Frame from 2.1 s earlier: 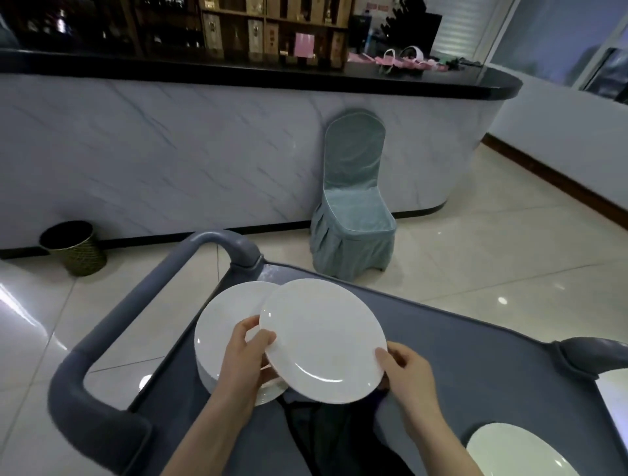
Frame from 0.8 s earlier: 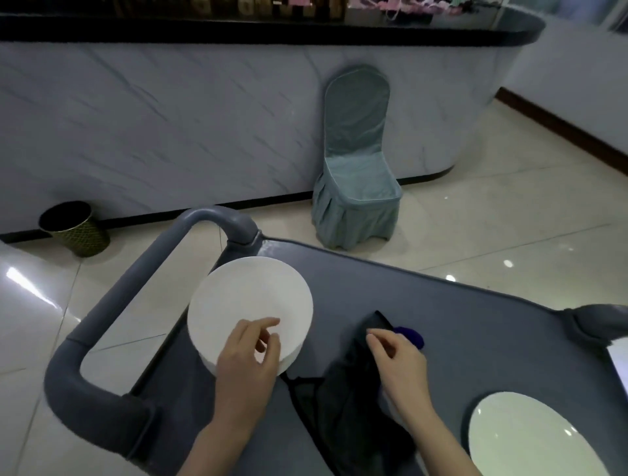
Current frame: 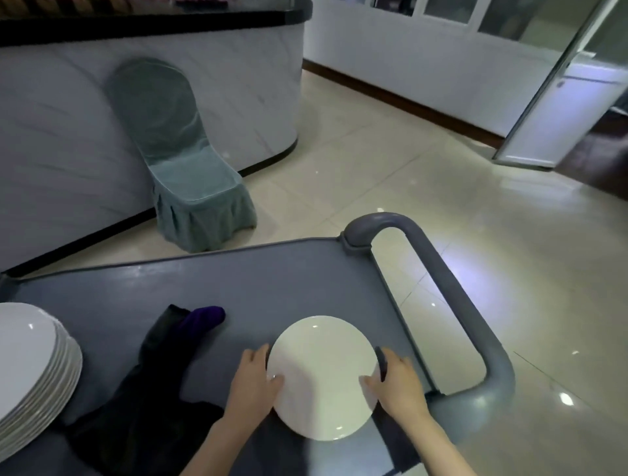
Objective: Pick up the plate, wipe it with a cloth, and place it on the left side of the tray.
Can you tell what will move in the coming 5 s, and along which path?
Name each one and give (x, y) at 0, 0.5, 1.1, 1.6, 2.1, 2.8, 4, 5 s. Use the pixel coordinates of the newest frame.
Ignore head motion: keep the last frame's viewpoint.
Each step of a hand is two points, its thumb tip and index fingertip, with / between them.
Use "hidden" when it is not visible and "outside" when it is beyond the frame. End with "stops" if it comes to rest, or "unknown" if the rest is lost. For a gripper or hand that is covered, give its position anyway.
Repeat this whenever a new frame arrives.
white round plate: (323, 377) (303, 373) (251, 363) (226, 369) (209, 344) (196, 319) (193, 326) (188, 323)
black and purple cloth: (149, 398) (149, 398) (160, 395) (106, 391) (185, 373) (162, 378) (162, 370) (140, 365)
left hand: (280, 374)/(272, 348) (257, 383)/(261, 357) (172, 372)/(147, 355) (164, 340)/(174, 328) (207, 347)/(191, 303) (220, 378)/(240, 339) (225, 378)/(233, 329) (187, 327)/(187, 285)
right hand: (363, 379)/(375, 354) (343, 366)/(345, 351) (293, 334)/(290, 336) (277, 325)/(268, 332) (269, 306)/(256, 317) (270, 284)/(252, 294) (270, 285)/(249, 297) (268, 274)/(248, 292)

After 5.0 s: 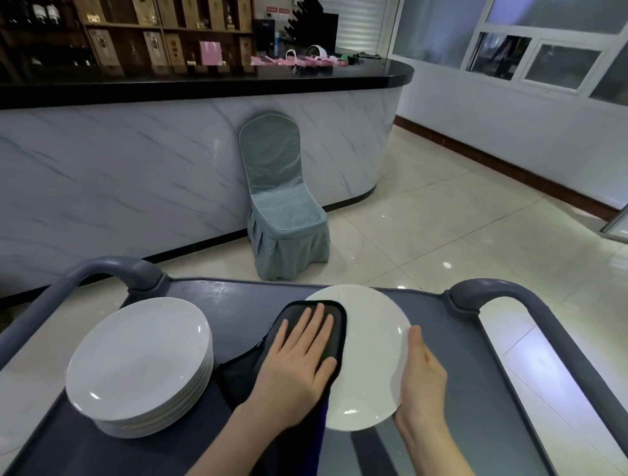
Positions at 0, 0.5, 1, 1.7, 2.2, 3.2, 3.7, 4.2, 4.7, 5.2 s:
white round plate: (347, 357) (344, 376) (365, 346) (344, 367) (345, 375) (332, 396) (332, 394) (333, 368) (326, 411) (329, 404)
black and purple cloth: (285, 383) (303, 371) (284, 385) (281, 398) (273, 398) (259, 411) (263, 411) (281, 403) (261, 407) (257, 411)
left hand: (328, 358)/(328, 318) (365, 344)/(366, 298) (309, 315)/(305, 328) (296, 330)/(288, 353) (294, 325)/(288, 346) (289, 336)/(275, 357) (284, 344)/(265, 370) (277, 332)/(280, 359) (311, 345)/(290, 359) (300, 345)/(276, 363)
right hand: (410, 325)/(387, 338) (372, 340)/(358, 337) (410, 317)/(401, 309) (387, 334)/(378, 325) (378, 321)/(366, 317) (366, 334)/(362, 356) (363, 330)/(355, 347) (383, 315)/(373, 333) (332, 344)/(338, 362) (342, 341)/(362, 368)

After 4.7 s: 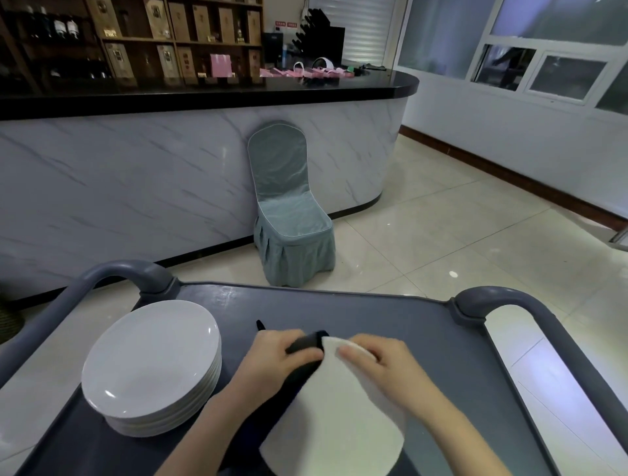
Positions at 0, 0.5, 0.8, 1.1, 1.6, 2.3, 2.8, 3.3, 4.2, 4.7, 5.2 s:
white round plate: (334, 412) (336, 406) (342, 394) (342, 428) (334, 340) (334, 362) (337, 411) (328, 371) (305, 338) (321, 351) (330, 348)
black and purple cloth: (270, 407) (266, 412) (270, 408) (274, 419) (296, 397) (293, 407) (267, 403) (266, 399) (272, 402) (277, 393) (296, 381)
left hand: (319, 348)/(299, 361) (308, 348)/(284, 365) (295, 340)/(284, 364) (328, 367)/(302, 373) (280, 323)/(287, 340) (281, 337)/(290, 358) (322, 343)/(303, 353) (277, 325)/(275, 346) (254, 325)/(261, 337) (268, 308)/(289, 323) (350, 353)/(350, 310)
right hand: (339, 346)/(345, 365) (349, 345)/(369, 371) (366, 332)/(376, 360) (333, 357)/(356, 384) (390, 326)/(374, 330) (390, 339)/(389, 373) (340, 336)/(349, 358) (365, 327)/(363, 329) (333, 379)/(348, 326) (318, 384)/(303, 362) (359, 320)/(333, 324)

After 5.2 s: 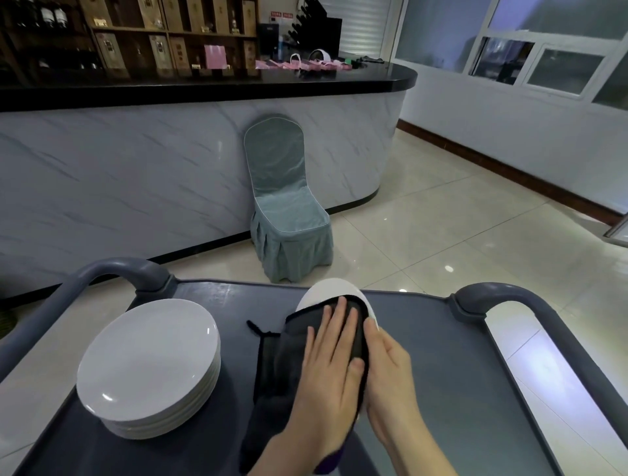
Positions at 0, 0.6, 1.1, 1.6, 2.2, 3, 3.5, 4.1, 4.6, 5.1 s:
white round plate: (334, 348) (337, 374) (345, 384) (340, 369) (356, 318) (344, 339) (354, 340) (357, 350) (359, 359) (359, 365)
black and purple cloth: (299, 383) (298, 382) (295, 384) (283, 391) (277, 395) (300, 382) (306, 379) (303, 373) (297, 375) (296, 379)
left hand: (354, 354)/(354, 309) (325, 323)/(329, 288) (317, 341)/(327, 299) (299, 340)/(306, 300) (308, 374)/(301, 328) (359, 367)/(368, 323) (369, 367)/(377, 325) (348, 345)/(351, 306) (344, 336)/(350, 300) (345, 347)/(346, 310)
right hand: (363, 320)/(336, 324) (357, 334)/(334, 351) (373, 328)/(350, 341) (374, 312)/(351, 322) (412, 283)/(386, 286) (381, 311)/(360, 313) (386, 311)/(362, 321) (388, 319)/(365, 326) (394, 324)/(371, 335) (395, 330)/(374, 338)

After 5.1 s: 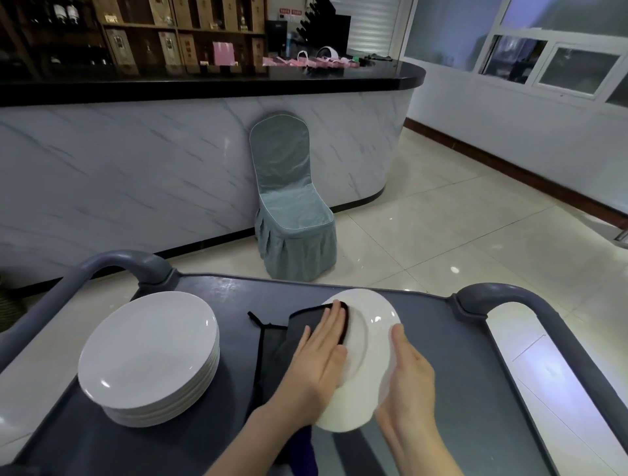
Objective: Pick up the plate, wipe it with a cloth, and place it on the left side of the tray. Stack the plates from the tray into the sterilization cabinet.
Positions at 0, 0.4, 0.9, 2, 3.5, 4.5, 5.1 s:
white round plate: (353, 360) (338, 336) (259, 343) (150, 344) (169, 327) hidden hidden
black and purple cloth: (292, 373) (294, 393) (294, 393) (294, 393) (294, 393) hidden hidden
small stack of white plates: (150, 359) (150, 359) (150, 359) (153, 350) (171, 333) hidden hidden
left hand: (340, 343)/(343, 306) (293, 317)/(298, 301) (211, 341)/(204, 310) (101, 348)/(82, 316) (120, 331)/(115, 286) unknown
right hand: (391, 326)/(370, 334) (353, 324)/(352, 361) (295, 331)/(311, 293) (205, 326)/(202, 305) (220, 321)/(233, 286) unknown

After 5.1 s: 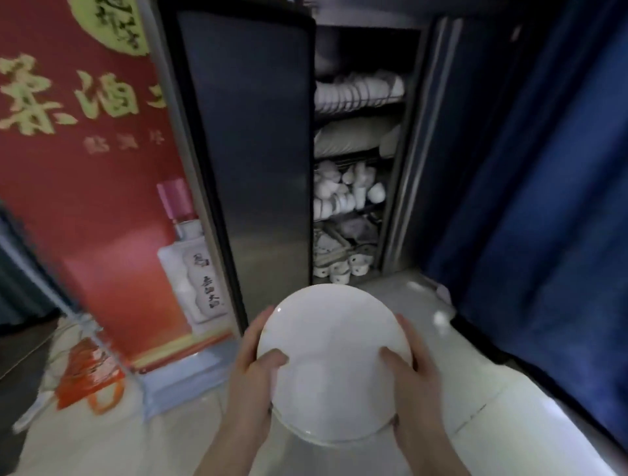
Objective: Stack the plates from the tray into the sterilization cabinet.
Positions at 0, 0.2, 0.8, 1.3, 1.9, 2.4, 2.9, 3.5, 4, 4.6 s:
white round plate: (334, 362) (364, 291) (403, 184) (391, 152) (373, 133) (373, 137) (373, 138) (371, 141) (371, 141) (372, 135)
small stack of white plates: (334, 367) (364, 292) (404, 183) (391, 151) (374, 132) (375, 137) (375, 138) (374, 140) (374, 139) (375, 134)
left hand: (285, 366)/(280, 313) (327, 295)/(323, 261) (377, 193)/(367, 179) (371, 157)/(364, 147) (354, 145)/(348, 139) (360, 148)/(351, 145) (364, 150)/(350, 151) (362, 156)/(350, 155) (359, 163)/(353, 155) (344, 156)/(336, 154)
right hand: (381, 354)/(396, 316) (401, 298)/(413, 269) (420, 195)/(424, 178) (405, 158)/(411, 146) (382, 132)/(381, 123) (381, 131)/(377, 122) (380, 129)/(375, 120) (375, 135)/(371, 125) (374, 135)/(374, 124) (365, 142)/(359, 137)

